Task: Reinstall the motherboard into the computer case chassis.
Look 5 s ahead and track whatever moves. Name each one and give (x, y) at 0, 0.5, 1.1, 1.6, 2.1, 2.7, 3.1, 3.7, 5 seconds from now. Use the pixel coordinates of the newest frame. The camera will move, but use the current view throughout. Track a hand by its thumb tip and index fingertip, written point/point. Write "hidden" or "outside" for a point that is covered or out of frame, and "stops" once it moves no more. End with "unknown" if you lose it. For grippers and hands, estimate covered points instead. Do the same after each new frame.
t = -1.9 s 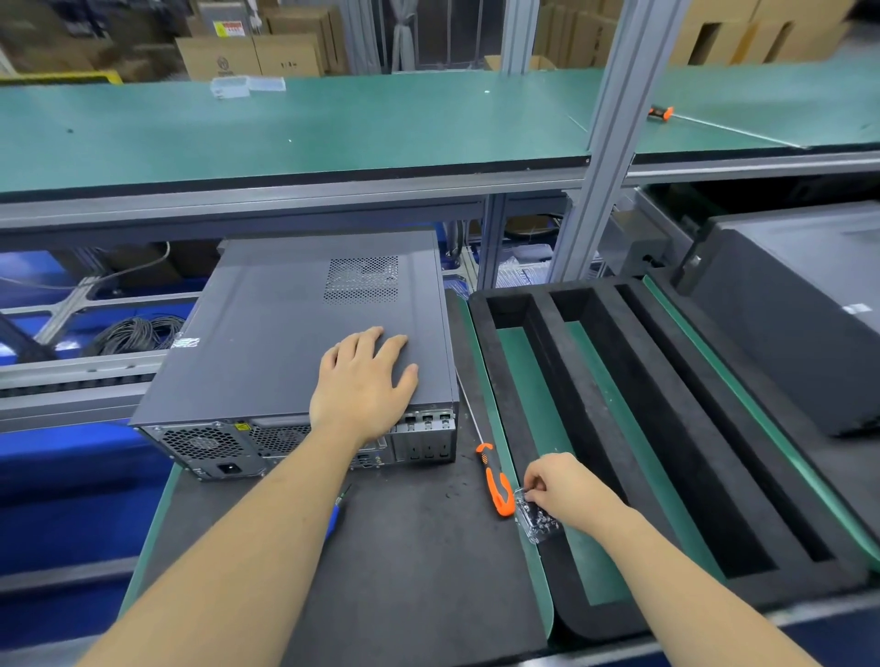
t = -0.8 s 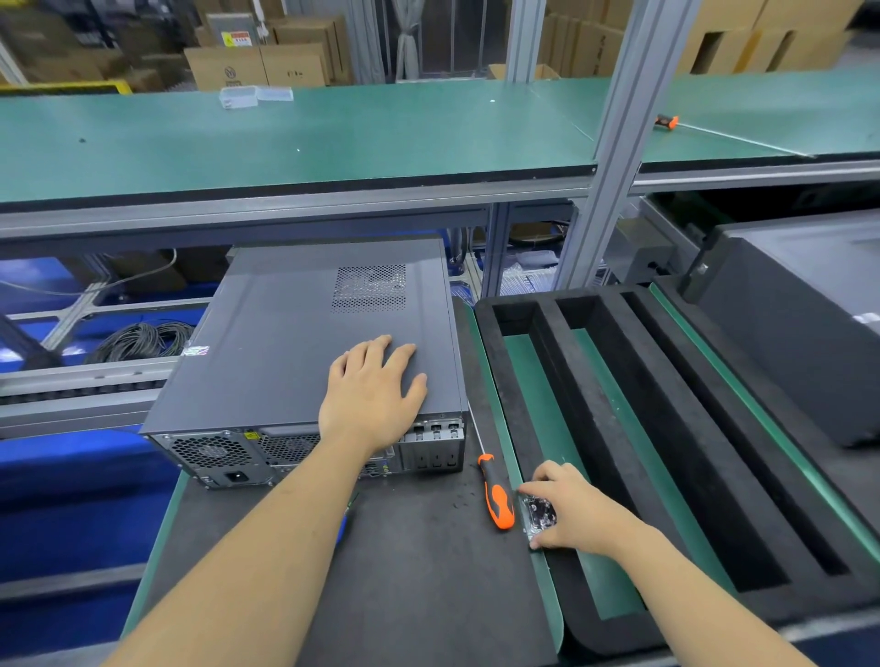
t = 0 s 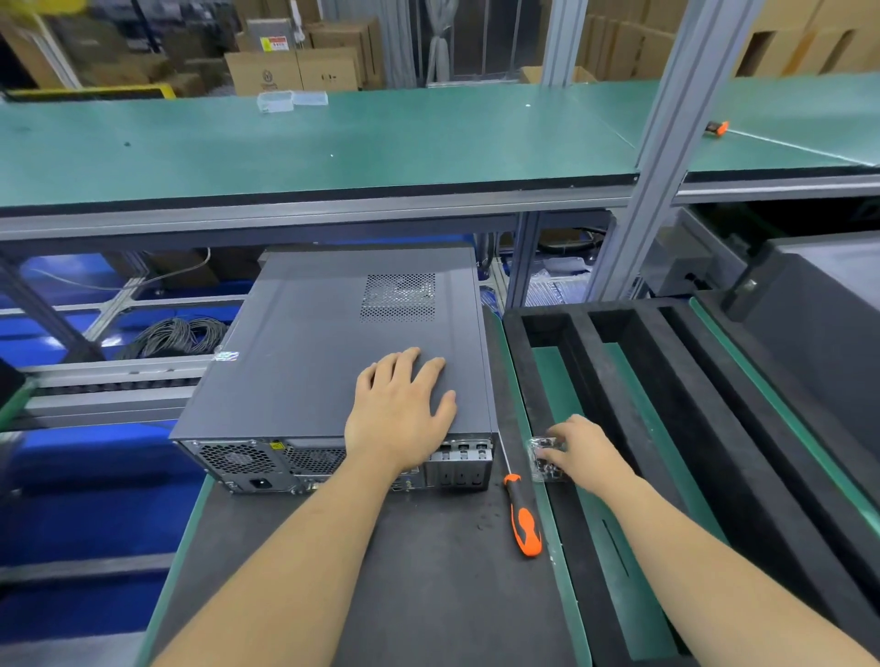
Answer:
small clear plastic screw box: (546, 459) (543, 463) (544, 457) (544, 457) (544, 457) (544, 457) (528, 452) (540, 457) (578, 450)
left hand: (445, 393)/(435, 363) (445, 393)/(435, 363) (445, 393)/(435, 365) (444, 392)/(435, 365) (444, 392)/(435, 364) (446, 392)/(438, 362) (363, 378)/(361, 353) (364, 382)/(361, 353) (547, 436)/(582, 438)
right hand: (537, 451)/(549, 435) (536, 444)/(541, 440) (536, 450)/(537, 449) (536, 452)/(536, 451) (583, 442)/(577, 439) (587, 405)/(591, 431) (532, 466)/(534, 475) (558, 474)/(541, 432) (572, 477)/(558, 445)

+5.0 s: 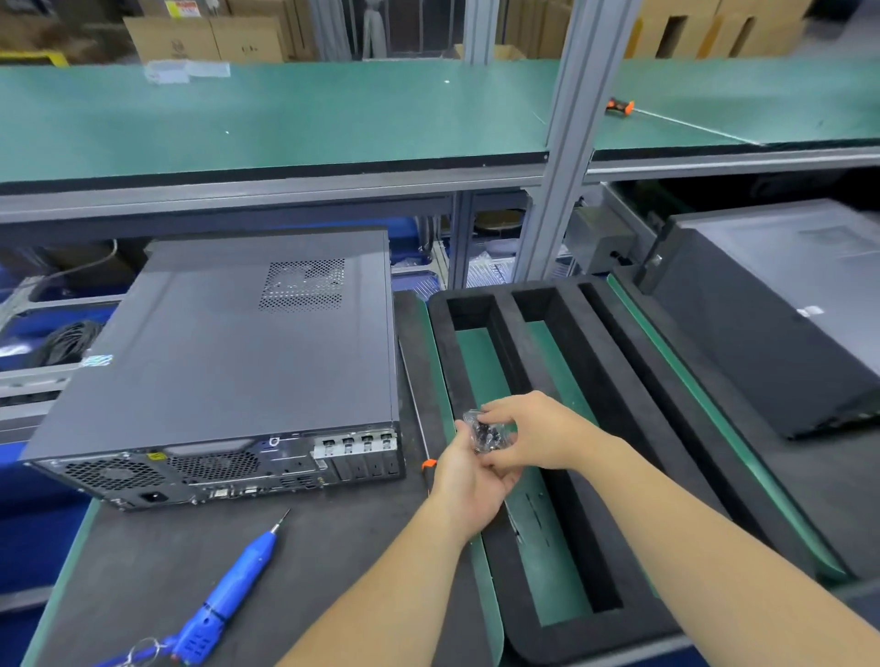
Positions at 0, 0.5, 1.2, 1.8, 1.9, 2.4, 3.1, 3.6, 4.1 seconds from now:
small clear plastic screw box: (487, 432) (484, 433) (480, 432) (474, 436) (473, 440) (471, 444) (464, 438) stops
left hand: (462, 420)/(497, 419) (462, 422)/(496, 423) (463, 429)/(478, 437) (447, 458)/(458, 465) (449, 460)/(460, 467) (467, 510)/(460, 489) (466, 506)/(459, 480) (457, 511)/(459, 484) (456, 514)/(459, 487)
right hand: (483, 458)/(471, 428) (467, 460)/(473, 442) (489, 399)/(487, 403) (490, 403)/(483, 406) (482, 406)/(478, 409) (469, 426)/(469, 401) (527, 489)/(526, 472) (541, 499)/(528, 491) (541, 500)/(524, 492)

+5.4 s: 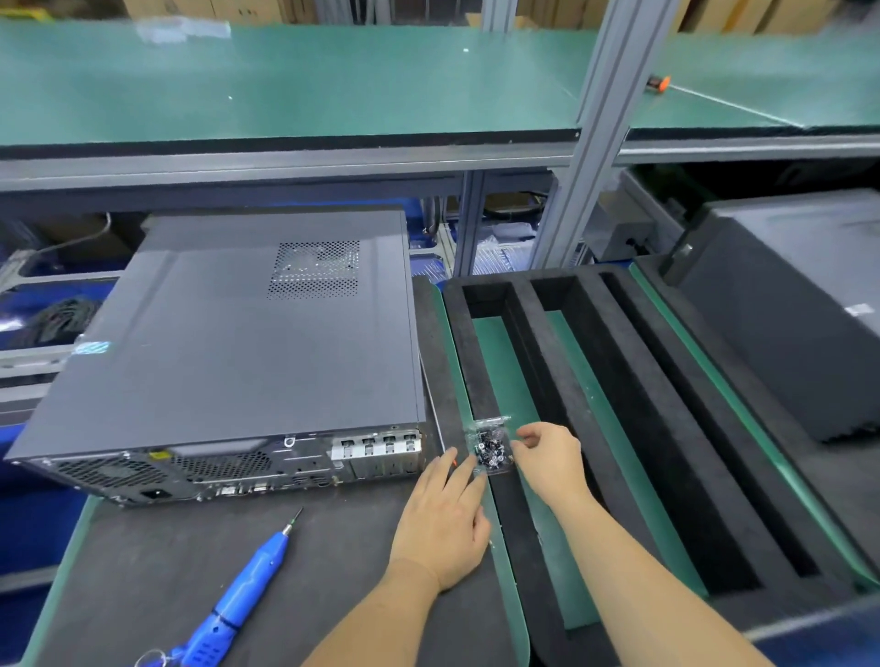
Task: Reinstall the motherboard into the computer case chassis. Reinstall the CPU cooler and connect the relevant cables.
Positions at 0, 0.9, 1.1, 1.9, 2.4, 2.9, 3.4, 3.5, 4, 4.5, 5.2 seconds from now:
gray metal case side panel: (249, 322) (249, 322) (249, 322) (266, 326) (213, 263) outside (734, 179) (737, 206) (730, 305) (746, 335) (697, 327)
desktop computer chassis: (249, 382) (249, 382) (249, 382) (249, 382) (249, 382) (249, 382) (249, 382) (249, 382) (249, 382) (249, 382) (255, 364)
left hand: (476, 514)/(475, 488) (496, 529)/(490, 493) (455, 486)/(432, 509) (248, 449)/(230, 355) (139, 343)/(146, 302) outside (845, 160)/(793, 136) (845, 187)/(790, 172) (801, 289)/(815, 293) (677, 300)/(689, 284) (175, 364)/(174, 333)
right hand: (512, 443)/(514, 434) (522, 412)/(515, 410) (450, 338)/(442, 331) (303, 446)/(309, 357) (282, 325)/(286, 304) outside outside outside (820, 255)/(826, 244) (825, 285)/(828, 267) (396, 343)/(429, 345)

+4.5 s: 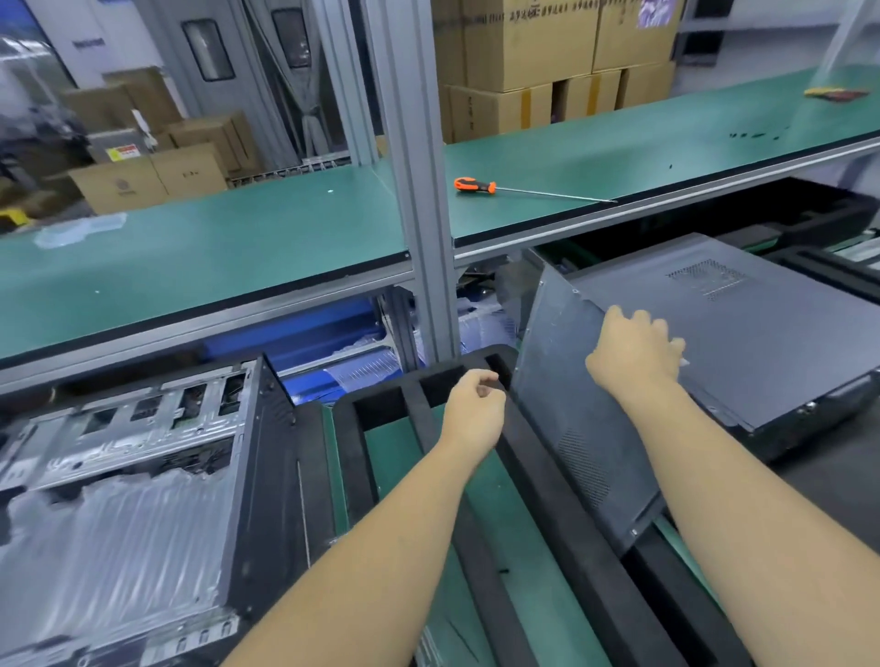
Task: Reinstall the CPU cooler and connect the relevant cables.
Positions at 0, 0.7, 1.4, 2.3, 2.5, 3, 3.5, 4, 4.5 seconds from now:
gray metal case side panel: (588, 406) (540, 412) stops
desktop computer chassis: (131, 523) outside outside outside stops
clear air-column packing cushion: (113, 553) (113, 553) (113, 553) (26, 573) outside outside outside outside hidden
left hand: (493, 398)/(502, 380) outside outside outside outside outside outside outside unknown
right hand: (613, 357)/(616, 338) (230, 504)/(276, 492) (250, 540)/(290, 519) (118, 554)/(129, 539) (75, 487)/(91, 468) outside outside outside unknown

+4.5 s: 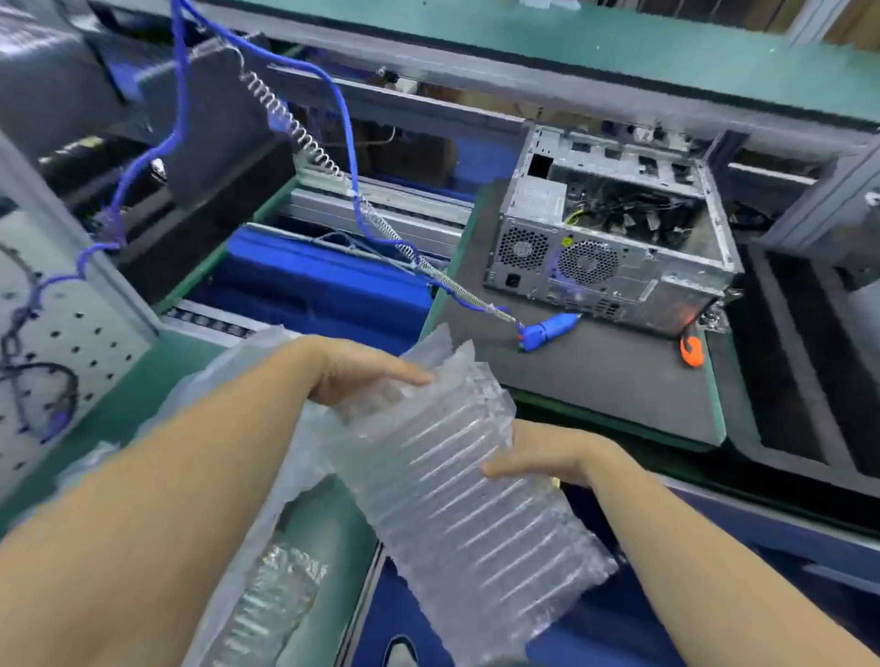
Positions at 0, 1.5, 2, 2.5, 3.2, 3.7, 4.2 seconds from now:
desktop computer chassis: (615, 231) (615, 231) (615, 231) (615, 231) (632, 210) (623, 223) (610, 234)
clear air-column packing cushion: (461, 502) (155, 556) (136, 536) hidden hidden hidden hidden
left hand: (436, 392)/(430, 410) (278, 489)/(270, 445) (351, 415)/(351, 413) (623, 292)/(612, 292) (557, 195)/(542, 177) (560, 218)/(546, 209) (563, 217)/(547, 209)
right hand: (473, 470)/(457, 444) (309, 521)/(292, 479) (366, 423)/(367, 428) (652, 291)/(660, 305) (702, 246)/(712, 200) (711, 253)/(723, 215) (652, 258)/(666, 267)

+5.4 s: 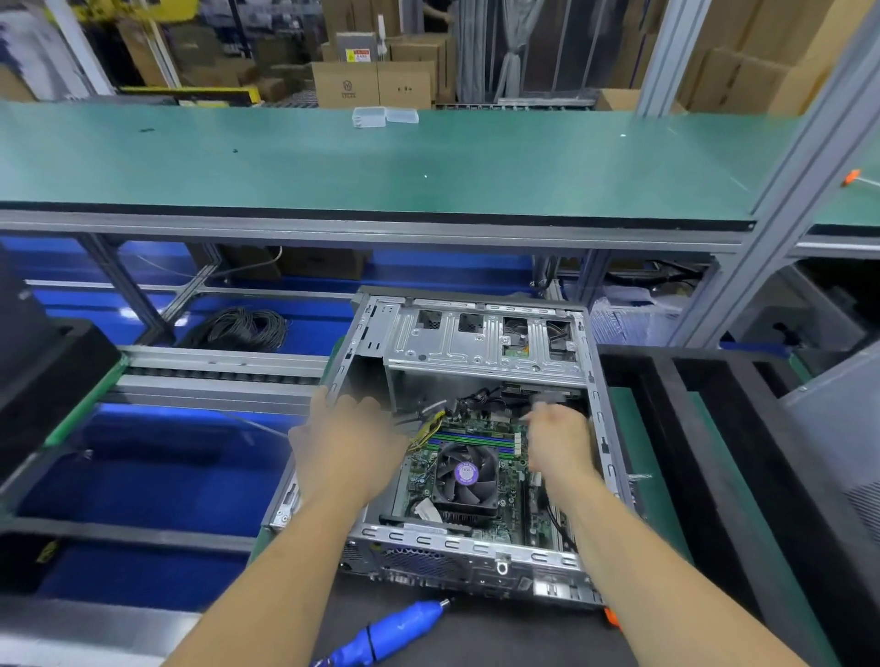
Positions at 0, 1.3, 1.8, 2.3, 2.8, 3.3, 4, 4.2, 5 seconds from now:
left hand: (393, 431)/(375, 413) (458, 416)/(442, 407) (466, 411)/(446, 410) (448, 408)/(437, 414) (433, 416)/(435, 409) (424, 412)/(430, 412) (429, 414)/(431, 407) (426, 415)/(429, 409) (415, 416)/(421, 419)
right hand: (531, 409)/(515, 427) (510, 420)/(512, 423) (512, 420)/(512, 426) (518, 417)/(519, 431) (502, 431)/(501, 420) (501, 425)/(505, 427) (475, 423)/(483, 429) (471, 426)/(482, 433) (491, 429)/(486, 436)

